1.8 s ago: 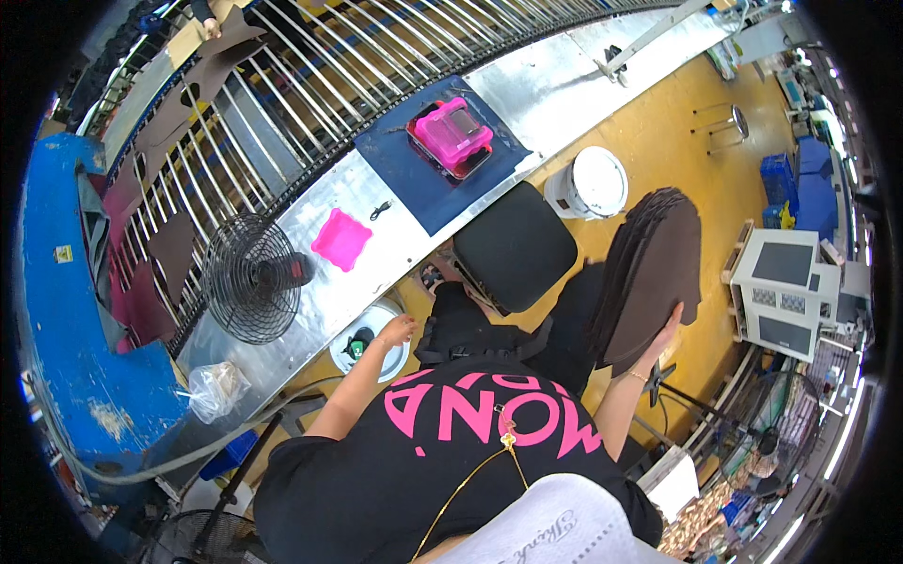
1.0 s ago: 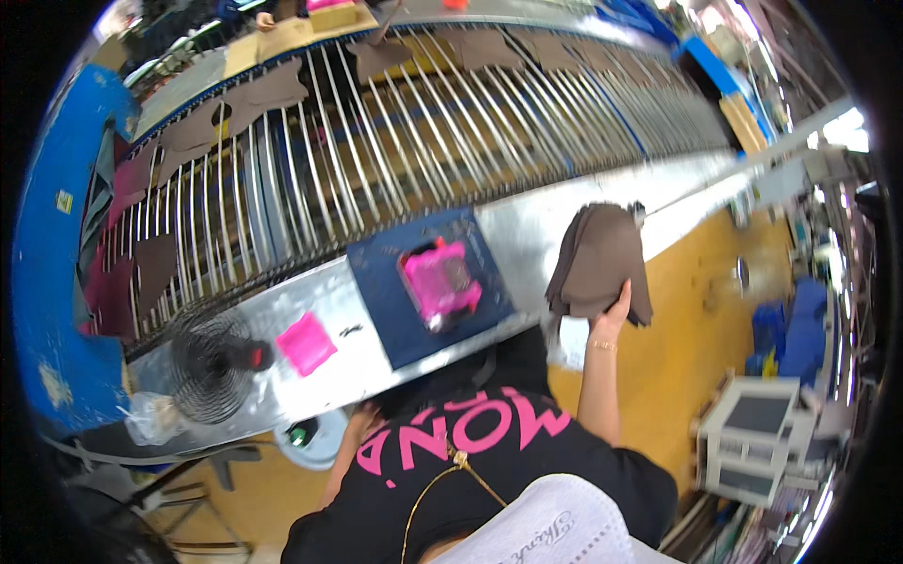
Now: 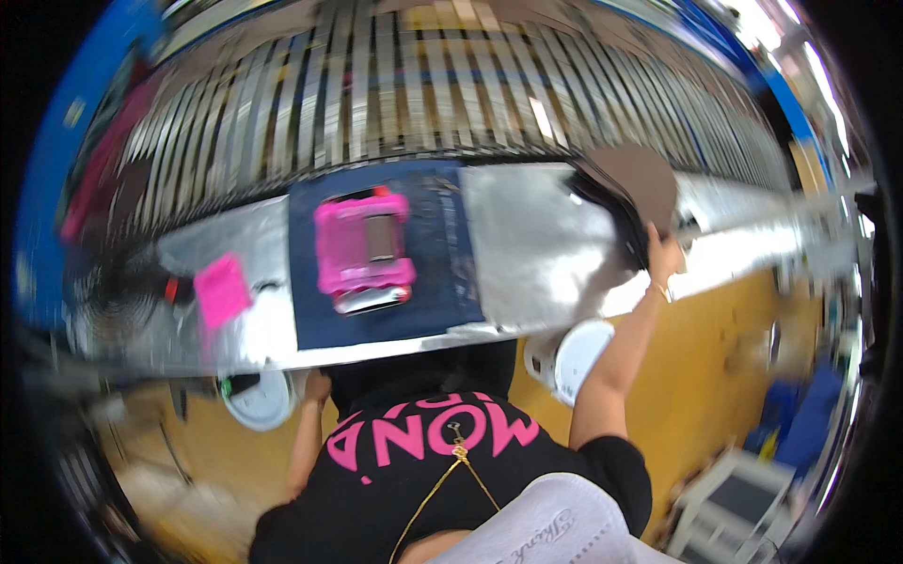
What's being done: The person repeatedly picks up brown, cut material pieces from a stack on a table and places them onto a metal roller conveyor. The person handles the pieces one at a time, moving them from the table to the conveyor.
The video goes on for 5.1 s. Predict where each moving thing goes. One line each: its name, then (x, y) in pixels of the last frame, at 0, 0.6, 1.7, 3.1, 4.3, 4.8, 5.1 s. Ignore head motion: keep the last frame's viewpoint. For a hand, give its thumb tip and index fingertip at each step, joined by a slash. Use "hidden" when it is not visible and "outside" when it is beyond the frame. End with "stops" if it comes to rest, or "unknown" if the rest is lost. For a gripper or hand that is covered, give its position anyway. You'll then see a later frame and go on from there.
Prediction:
brown cut piece: hidden hidden (448, 42) (429, 218) (339, 109) (328, 117) (328, 117)
left hand: (324, 372)/(321, 363) (356, 381)/(348, 360) (250, 202)/(213, 170) (331, 232)/(326, 222) (359, 298)/(333, 191) (305, 255)/(270, 179) (286, 226)/(261, 187)
right hand: (650, 225)/(663, 233) (657, 227)/(676, 246) (609, 110)/(617, 92) (515, 251)/(520, 235) (402, 116)/(407, 110) (672, 223)/(684, 241) (662, 234)/(678, 248)

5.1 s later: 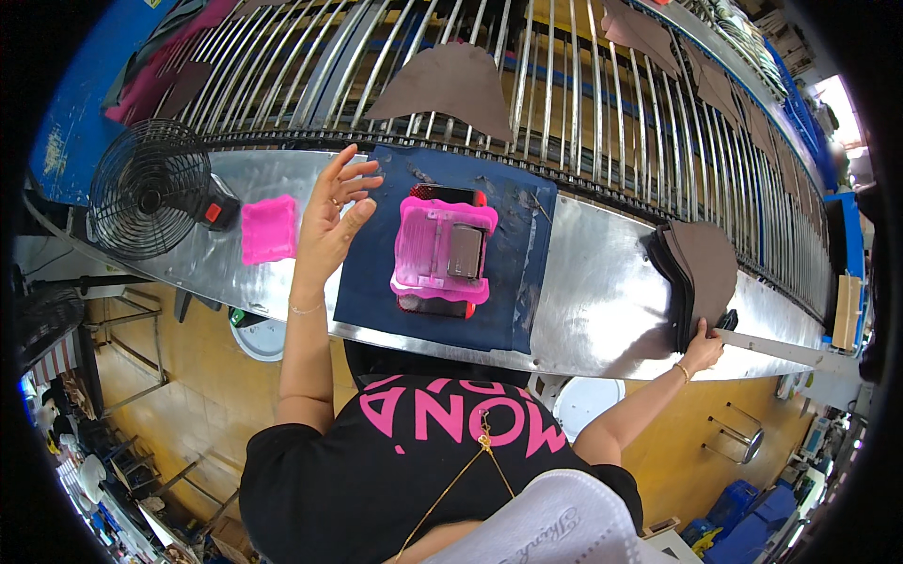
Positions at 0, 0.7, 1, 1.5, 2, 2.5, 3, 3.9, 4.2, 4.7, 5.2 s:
brown cut piece: (704, 271) (746, 196) (562, 92) (441, 135) (555, 253) (692, 236) (500, 48) (449, 73) (428, 73) stops
brown cut piece: hidden hidden hidden hidden hidden hidden (707, 269) (714, 275) (751, 171) (496, 103) (484, 189)
left hand: (373, 202)/(354, 147) (383, 176)/(363, 121) (385, 168)/(390, 132) (241, 202)/(241, 185) (400, 228)/(402, 218) (575, 272)/(581, 209) (455, 59)/(453, 48) (403, 88)/(389, 75) (465, 109)/(461, 60) (233, 142)/(234, 129) (320, 209)/(318, 201)
right hand: (703, 318)/(711, 335) (762, 291)/(766, 283) (651, 213)/(665, 193) (483, 235)/(486, 224) (576, 286)/(578, 277) (724, 328)/(728, 317) (713, 317)/(723, 315) (724, 316)/(730, 323) (755, 276)/(757, 268) (489, 222)/(497, 211) (544, 254)/(537, 244)

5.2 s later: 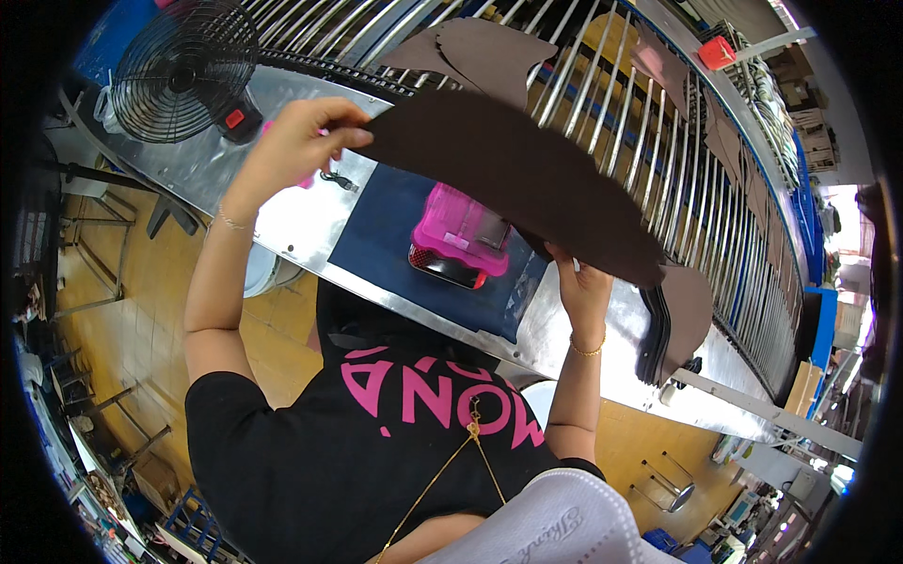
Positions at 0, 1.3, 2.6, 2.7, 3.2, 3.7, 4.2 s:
brown cut piece: (522, 172) (576, 39) (478, 28) stops
brown cut piece: hidden hidden (733, 209) (689, 179) (482, 94) (558, 242) (675, 315)
left hand: (363, 139)/(362, 132) (528, 34)/(508, 15) (556, 98)/(556, 56) (548, 94)/(555, 57) (288, 76)/(291, 56) (440, 171)/(441, 157) (593, 233)/(586, 219)
right hand: (557, 248)/(554, 237) (701, 353)/(713, 355) (723, 303)/(726, 295) (694, 269)/(695, 261) (510, 205)/(516, 197) (573, 291)/(576, 281) (657, 368)/(661, 366)

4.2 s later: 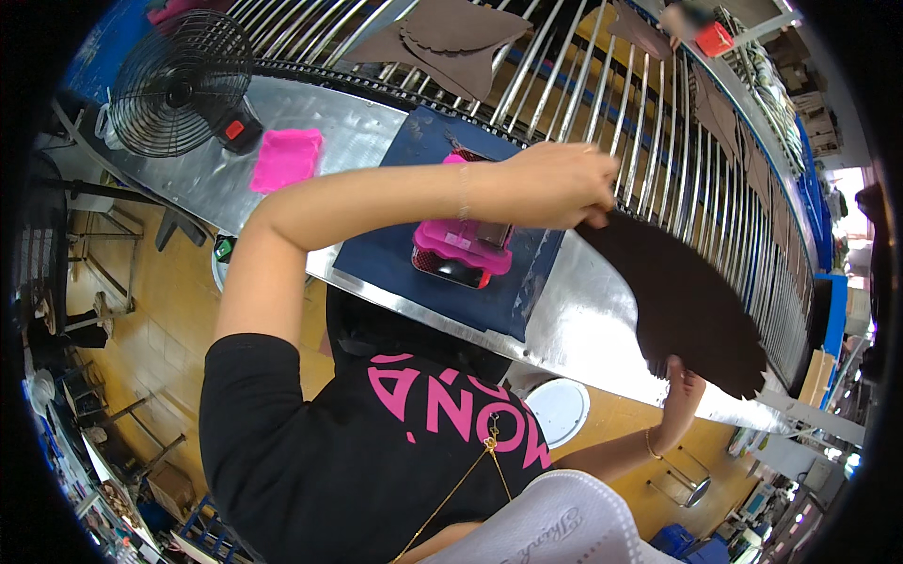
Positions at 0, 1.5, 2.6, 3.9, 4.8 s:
brown cut piece: (684, 303) (412, 19) stops
brown cut piece: hidden (703, 286) (692, 295) (489, 153) (672, 138)
left hand: (595, 226)/(587, 211) (271, 193)/(270, 173) (359, 179)/(368, 156) (312, 132)/(317, 126) (511, 87)/(505, 63)
right hand: (669, 358)/(672, 356) (581, 101)/(579, 98) (680, 345)/(687, 360) (533, 240)/(533, 219) (680, 238)/(687, 228)

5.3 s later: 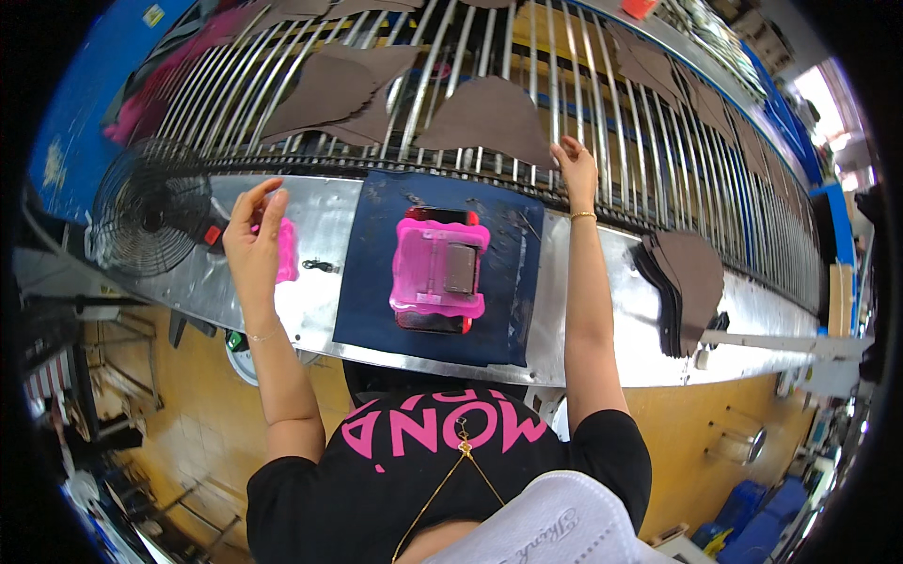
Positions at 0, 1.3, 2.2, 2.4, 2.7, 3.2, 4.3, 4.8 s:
brown cut piece: (488, 120) (454, 129) (454, 129) (454, 129) (454, 129) (454, 129) hidden hidden
brown cut piece: (691, 278) (583, 105) (507, 256) (577, 283) (635, 297) (511, 85) (437, 100) (437, 100)
brown cut piece: hidden hidden hidden hidden hidden (690, 280) (689, 271) (715, 176)
left hand: (281, 195)/(279, 187) (372, 158)/(356, 131) (368, 244)/(364, 233) (438, 258)/(439, 243) (521, 256)/(520, 253) (303, 187)/(263, 145) (312, 192)/(279, 153) (361, 203)/(317, 147)
right hand: (554, 146)/(564, 140) (648, 204)/(646, 188) (558, 287)/(556, 278) (601, 315)/(602, 304) (685, 332)/(688, 320) (547, 127)/(556, 119) (689, 314)/(704, 333) (734, 269)/(737, 255)

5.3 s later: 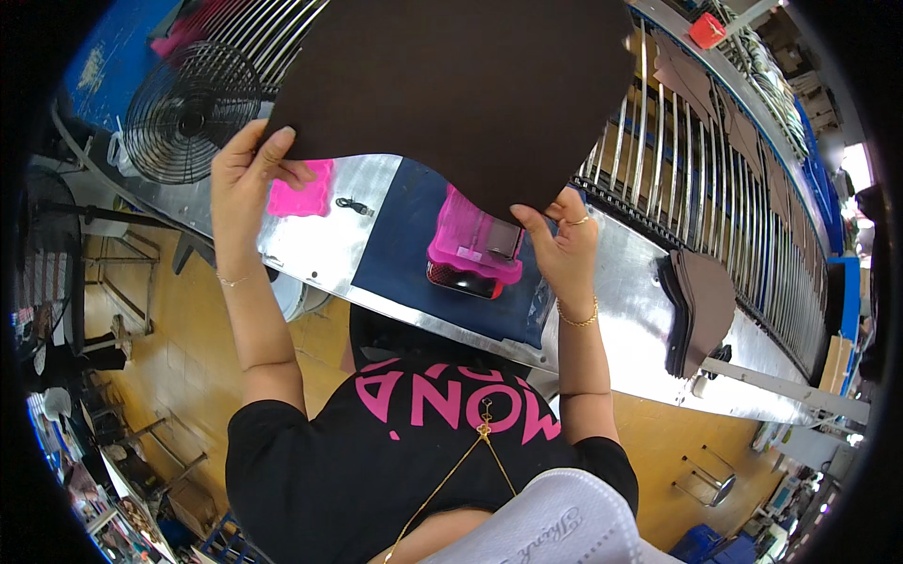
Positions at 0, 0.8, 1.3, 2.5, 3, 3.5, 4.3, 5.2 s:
brown cut piece: (466, 85) (620, 276) (710, 273) (501, 56) stops
brown cut piece: hidden hidden hidden (706, 298) (706, 298) (707, 304) (490, 87) (616, 259)
left hand: (287, 134)/(296, 129) (483, 217)/(484, 205) (674, 176)/(668, 167) (360, 117)/(347, 80) (398, 110)/(400, 79) (402, 135)/(406, 113) (317, 116)/(322, 107) (482, 204)/(483, 194)
right hand: (515, 208)/(528, 191) (605, 314)/(613, 305) (710, 341)/(724, 329) (620, 146)/(620, 155) (692, 347)/(694, 360) (698, 349)/(701, 362) (536, 197)/(546, 192) (615, 310)/(623, 299)

